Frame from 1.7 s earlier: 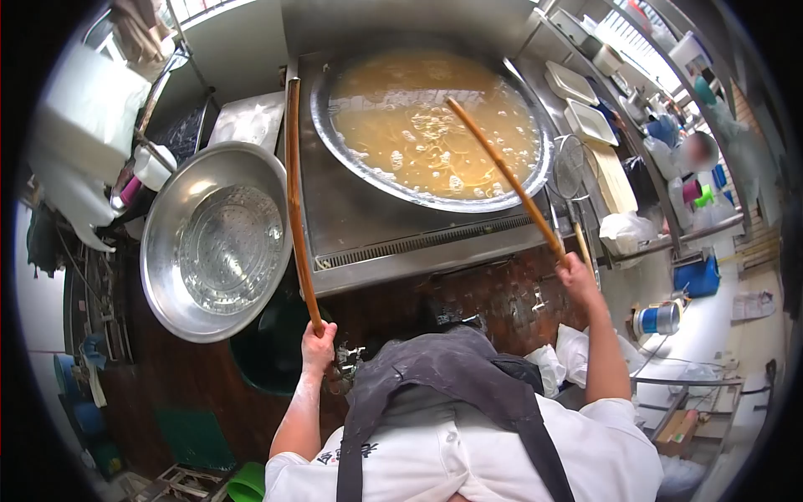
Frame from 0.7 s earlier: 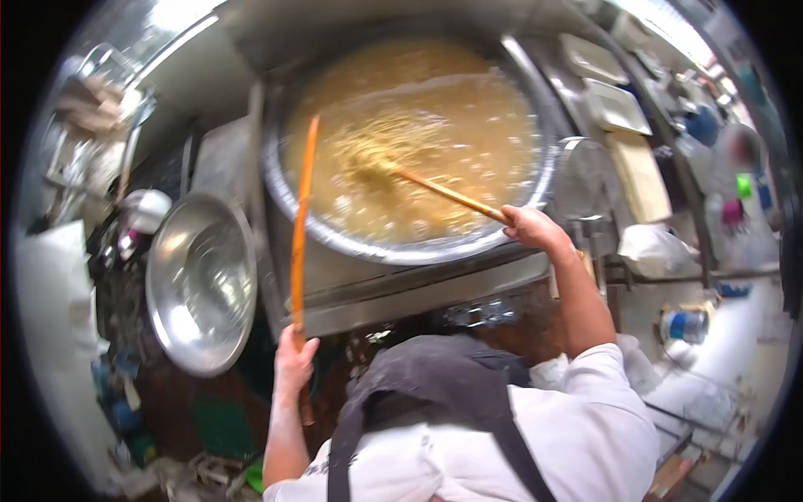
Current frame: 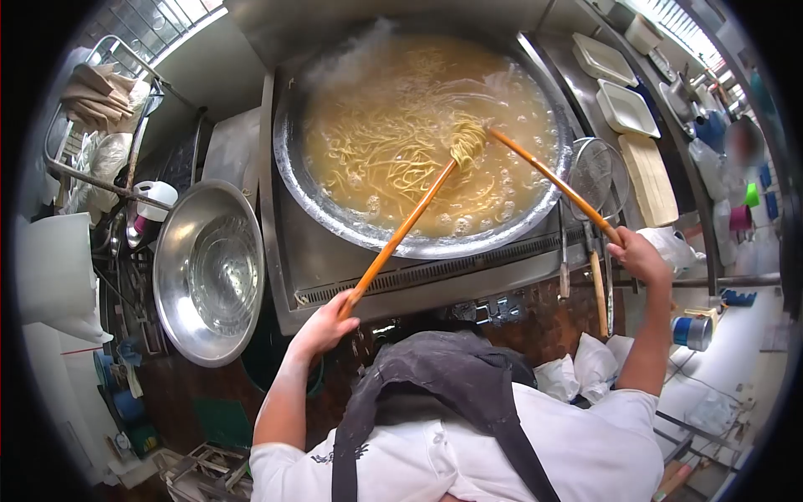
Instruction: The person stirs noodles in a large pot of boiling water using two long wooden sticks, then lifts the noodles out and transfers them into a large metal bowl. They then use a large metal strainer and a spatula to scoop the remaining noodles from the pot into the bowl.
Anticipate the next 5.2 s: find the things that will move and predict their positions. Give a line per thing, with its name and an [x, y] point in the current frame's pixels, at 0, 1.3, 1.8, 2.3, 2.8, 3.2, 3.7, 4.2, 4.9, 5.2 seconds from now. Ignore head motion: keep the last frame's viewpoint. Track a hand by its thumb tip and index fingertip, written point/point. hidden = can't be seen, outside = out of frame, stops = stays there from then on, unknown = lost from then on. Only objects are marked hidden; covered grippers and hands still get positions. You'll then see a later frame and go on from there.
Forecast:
long wooden stick: [391, 245] [386, 258] [308, 276] [360, 257] [378, 195] [343, 207] [325, 226] [313, 236] [196, 341] [220, 344]
long wooden stick: [571, 195] [585, 245] [445, 222] [565, 148] [451, 136] [409, 151] [388, 171] [374, 196] [251, 290] [270, 279]
batch of yellow noodles: [408, 153] [400, 167] [392, 156] [394, 150] [383, 124] [341, 124] [330, 137] [322, 150] [231, 227] [256, 232]
left hand: [357, 323]/[353, 292] [368, 315]/[362, 289] [317, 373]/[307, 354] [340, 356]/[332, 343] [391, 217]/[380, 218] [361, 234]/[351, 234] [351, 254]/[343, 258] [333, 255]/[332, 256] [206, 352]/[211, 347] [231, 354]/[233, 356]
right hand: [611, 248]/[619, 242] [621, 305]/[625, 291] [474, 258]/[477, 247] [633, 196]/[630, 178] [478, 146]/[476, 144] [435, 169]/[436, 164] [411, 187]/[416, 180] [379, 214]/[383, 208] [250, 303]/[255, 288] [279, 285]/[285, 278]

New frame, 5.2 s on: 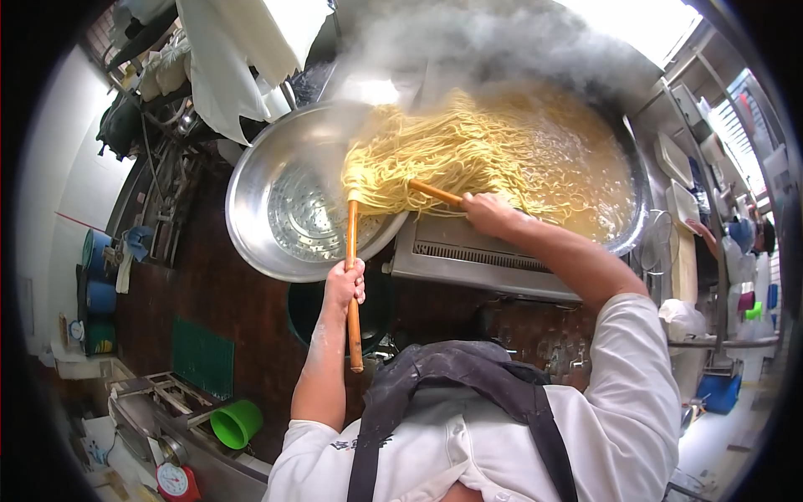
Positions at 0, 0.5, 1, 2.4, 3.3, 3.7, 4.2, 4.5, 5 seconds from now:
long wooden stick: [351, 245] [329, 262] [511, 225] [344, 275] [529, 204] [507, 177] [364, 223] [341, 287] [448, 239]
long wooden stick: [458, 201] [555, 190] [645, 177] [474, 205] [612, 187] [554, 178] [434, 198] [485, 207] [663, 204]
batch of yellow noodles: [439, 161] [464, 154] [529, 139] [457, 163] [517, 150] [487, 145] [441, 147] [451, 165] [521, 161]
left hand: [362, 261]/[361, 265] [287, 328]/[286, 318] [503, 273]/[494, 272] [358, 291]/[353, 290] [535, 225]/[530, 225] [518, 203]/[510, 202] [382, 233]/[378, 236] [351, 304]/[347, 307] [434, 320]/[423, 309]
right hand: [471, 209]/[472, 207] [604, 213]/[602, 203] [673, 201]/[668, 194] [493, 213]/[494, 210] [625, 201]/[619, 198] [559, 193]/[557, 190] [431, 208]/[431, 206] [504, 213]/[501, 211] [682, 235]/[682, 228]

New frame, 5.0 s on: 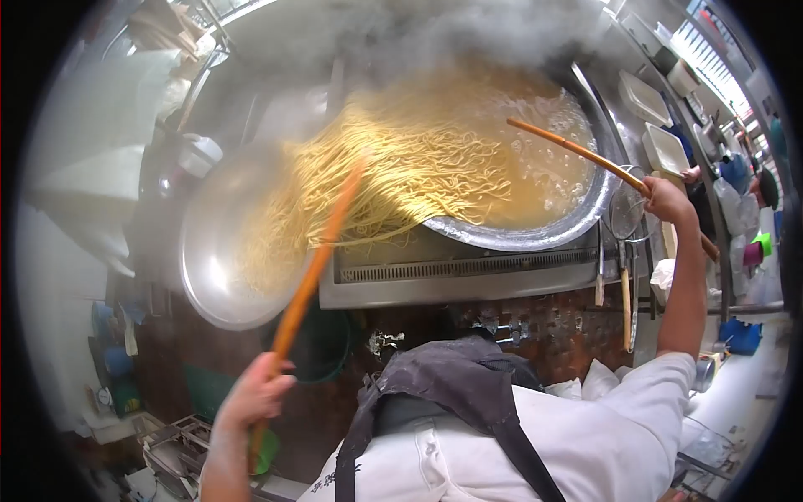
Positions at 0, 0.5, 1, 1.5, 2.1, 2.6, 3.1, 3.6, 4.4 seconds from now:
long wooden stick: [302, 297] [417, 219] [312, 241] [237, 318] [229, 305] [413, 245] [293, 252] [244, 331] [372, 299]
long wooden stick: [615, 169] [490, 172] [396, 191] [291, 270] [559, 167] [512, 185] [382, 201] [335, 239] [514, 213]
batch of yellow noodles: [376, 182] [373, 169] [316, 173] [289, 214] [333, 201] [358, 175] [306, 192] [310, 205] [327, 202]
left hand: [292, 381]/[289, 369] [430, 229]/[422, 232] [333, 269]/[328, 268] [247, 317]/[250, 323] [222, 412]/[215, 395] [426, 260]/[420, 267] [311, 264]/[308, 265] [253, 350]/[245, 349] [378, 338]/[370, 334]
right hand: [648, 206]/[646, 197] [500, 189]/[498, 182] [400, 207]/[401, 196] [296, 278]/[298, 270] [617, 210]/[614, 200] [532, 202]/[529, 200] [376, 210]/[379, 204] [365, 242]/[366, 236] [537, 231]/[536, 227]

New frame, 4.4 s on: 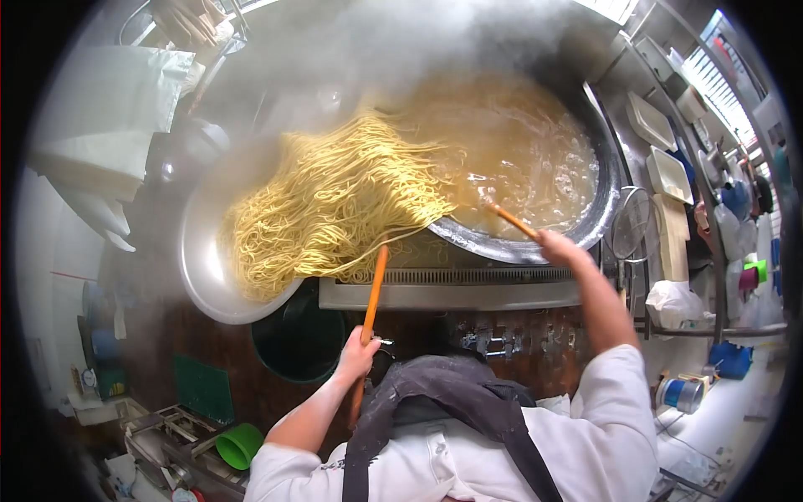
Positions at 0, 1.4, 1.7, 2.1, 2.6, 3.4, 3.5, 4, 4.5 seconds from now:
long wooden stick: [374, 301] [201, 327] [230, 309] [339, 283] [339, 208] [387, 190] [398, 191] [498, 221] [465, 207]
long wooden stick: [521, 226] [393, 231] [452, 223] [619, 175] [570, 137] [534, 162] [567, 164] [625, 134] [534, 150]
batch of yellow noodles: [333, 201] [296, 220] [298, 211] [298, 211] [298, 211] [298, 211] [298, 211] [298, 211] [344, 186]
left hand: [378, 341]/[369, 336] [189, 390]/[183, 370] [219, 410]/[211, 388] [298, 377]/[292, 363] [328, 328]/[322, 313] [390, 265]/[380, 263] [398, 261]/[387, 263] [505, 239]/[495, 244] [479, 213]/[472, 219]
right hand: [542, 245]/[541, 242] [428, 242]/[429, 240] [505, 244]/[499, 237] [641, 210]/[642, 202] [583, 148]/[581, 149] [557, 177]/[552, 174] [581, 177]/[578, 171] [645, 147]/[641, 141] [556, 159]/[546, 155]

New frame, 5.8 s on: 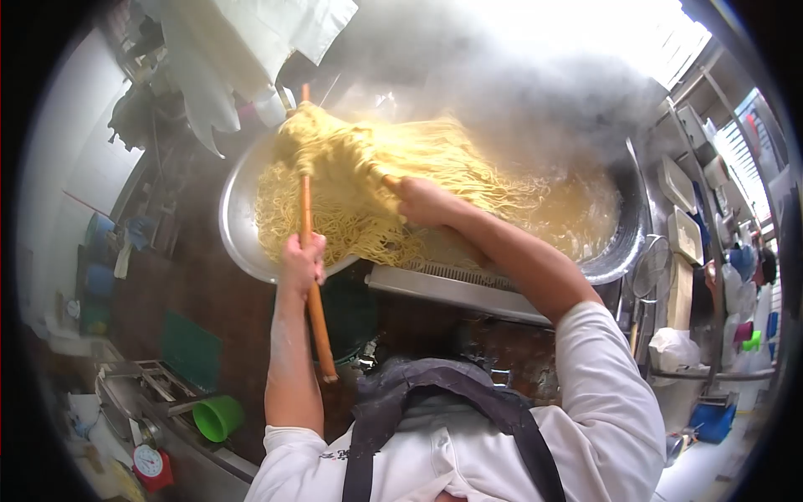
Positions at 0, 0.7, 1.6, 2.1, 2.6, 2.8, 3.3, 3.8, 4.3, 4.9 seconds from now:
long wooden stick: [306, 232] [255, 282] [423, 283] [431, 220] [297, 222] [276, 267] [290, 242] [435, 271] [388, 206] [232, 281]
long wooden stick: [404, 192] [458, 214] [629, 248] [527, 222] [399, 206] [423, 222] [589, 227] [560, 241] [472, 199] [571, 216]
batch of yellow noodles: [358, 176] [369, 193] [416, 182] [401, 177] [381, 180] [368, 194] [381, 192] [381, 192] [376, 180] [366, 199]
left hand: [322, 235]/[317, 242] [254, 323]/[243, 306] [399, 341]/[393, 335] [438, 251]/[430, 246] [312, 221]/[306, 218] [287, 278]/[280, 273] [243, 354]/[238, 321] [435, 305]/[429, 296] [401, 230]/[394, 223] [199, 386]/[191, 355]
right hand: [403, 208]/[399, 197] [489, 225]/[487, 226] [645, 262]/[641, 258] [540, 260]/[542, 254] [408, 218]/[407, 211] [439, 234]/[440, 228] [628, 262]/[620, 250] [575, 260]/[572, 257] [486, 234]/[486, 230] [607, 257]/[605, 235]

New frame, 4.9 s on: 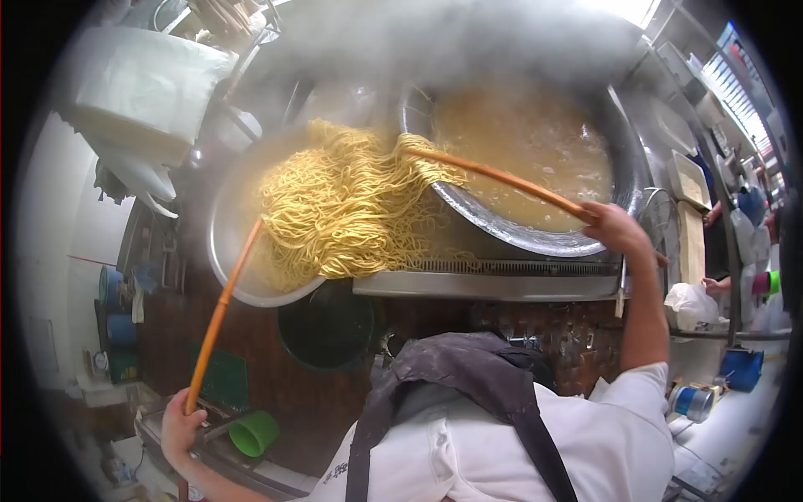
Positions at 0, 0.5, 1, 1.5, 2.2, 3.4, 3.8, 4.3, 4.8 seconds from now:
long wooden stick: [216, 320] [409, 279] [307, 255] [234, 348] [329, 317] [299, 237] [254, 241] [240, 301] [238, 290]
long wooden stick: [540, 192] [541, 214] [376, 232] [458, 296] [424, 317] [384, 180] [335, 192] [307, 216] [424, 74]
batch of yellow noodles: [336, 207] [336, 207] [323, 213] [281, 246] [297, 228] [305, 196] [292, 192] [279, 219] [287, 210]
left hand: [205, 416]/[195, 391] [415, 314]/[409, 306] [320, 261]/[319, 259] [214, 416]/[211, 396] [333, 336]/[326, 319] [300, 248]/[306, 246] [256, 244]/[262, 238] [240, 295]/[244, 296] [242, 300]/[245, 300]
right hand: [587, 232]/[583, 207] [566, 243]/[564, 236] [397, 257]/[397, 252] [508, 354]/[508, 339] [446, 374]/[455, 364] [378, 190]/[380, 187] [345, 208]/[347, 201] [338, 216]/[338, 212] [478, 77]/[457, 67]

